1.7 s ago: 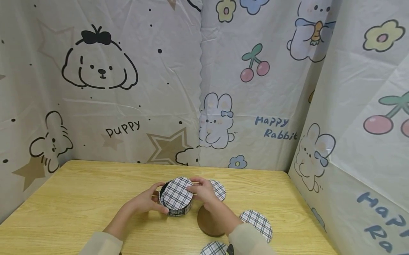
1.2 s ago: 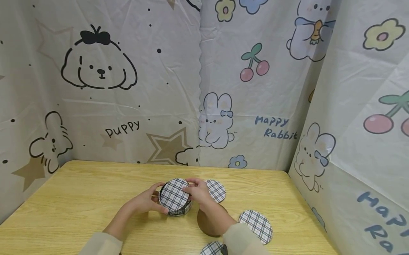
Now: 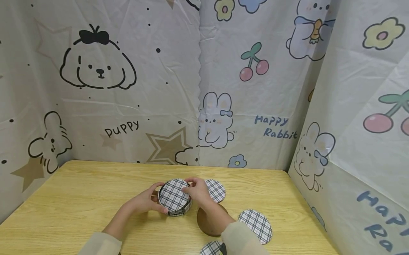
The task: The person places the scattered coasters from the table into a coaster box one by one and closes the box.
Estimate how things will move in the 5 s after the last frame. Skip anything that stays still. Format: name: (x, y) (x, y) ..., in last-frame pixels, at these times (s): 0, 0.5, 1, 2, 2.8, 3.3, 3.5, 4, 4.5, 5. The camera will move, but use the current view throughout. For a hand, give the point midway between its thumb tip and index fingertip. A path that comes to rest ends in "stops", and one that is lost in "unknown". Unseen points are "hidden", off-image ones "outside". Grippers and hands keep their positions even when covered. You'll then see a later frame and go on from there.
right hand: (183, 183) (185, 185) (185, 187) (213, 190) (244, 206) (250, 214) (250, 215) (252, 215) (253, 211) (254, 204)

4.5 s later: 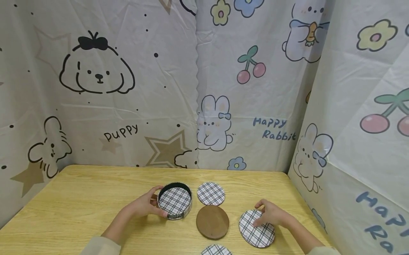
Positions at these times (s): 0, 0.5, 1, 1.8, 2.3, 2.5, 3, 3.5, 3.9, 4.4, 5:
round plaid coaster: (257, 228) (256, 225) (249, 217) (232, 205) (224, 202) (219, 200) (207, 196) (198, 197) (191, 196) (183, 197) (175, 196)
right hand: (253, 214) (254, 206) (249, 199) (236, 189) (229, 186) (226, 185) (213, 182) (205, 182) (199, 182) (192, 182) (185, 182)

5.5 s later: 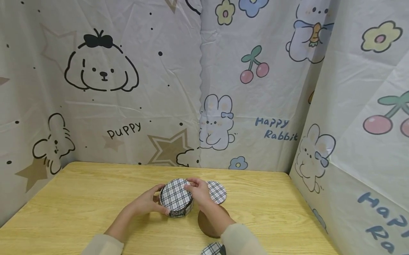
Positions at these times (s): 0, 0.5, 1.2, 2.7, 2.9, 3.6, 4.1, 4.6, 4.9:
right hand: (185, 181) (185, 181) (184, 182) (193, 184) (201, 182) (222, 183) (222, 186) stops

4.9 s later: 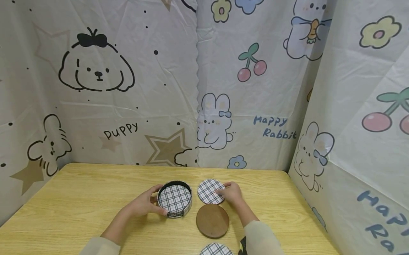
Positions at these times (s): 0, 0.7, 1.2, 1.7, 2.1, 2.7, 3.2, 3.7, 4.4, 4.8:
round plaid coaster: (211, 191) (214, 191) (216, 190) (216, 188) (214, 188) (208, 187) (203, 188) (196, 190) (184, 191) (178, 193)
right hand: (220, 187) (224, 184) (226, 183) (227, 182) (225, 181) (220, 180) (215, 179) (208, 180) (196, 181) (191, 183)

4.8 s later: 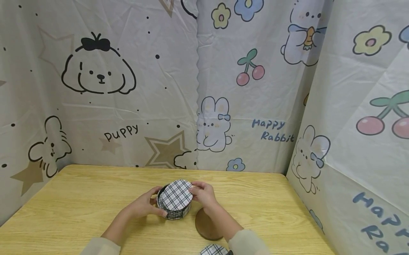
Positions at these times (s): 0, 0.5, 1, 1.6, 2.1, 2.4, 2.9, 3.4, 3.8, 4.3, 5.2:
right hand: (190, 184) (186, 185) (186, 185) (186, 186) (186, 189) (187, 188) (193, 195) (204, 213) (214, 224) (220, 237) (218, 252)

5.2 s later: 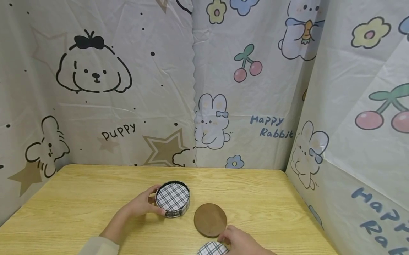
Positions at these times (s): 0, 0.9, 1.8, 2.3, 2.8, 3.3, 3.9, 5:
round plaid coaster: (213, 250) (215, 249) (219, 245) (214, 235) (205, 224) (202, 217) (196, 210) (179, 195)
right hand: (216, 249) (220, 244) (223, 228) (219, 216) (213, 207) (210, 201) (205, 196) (191, 184)

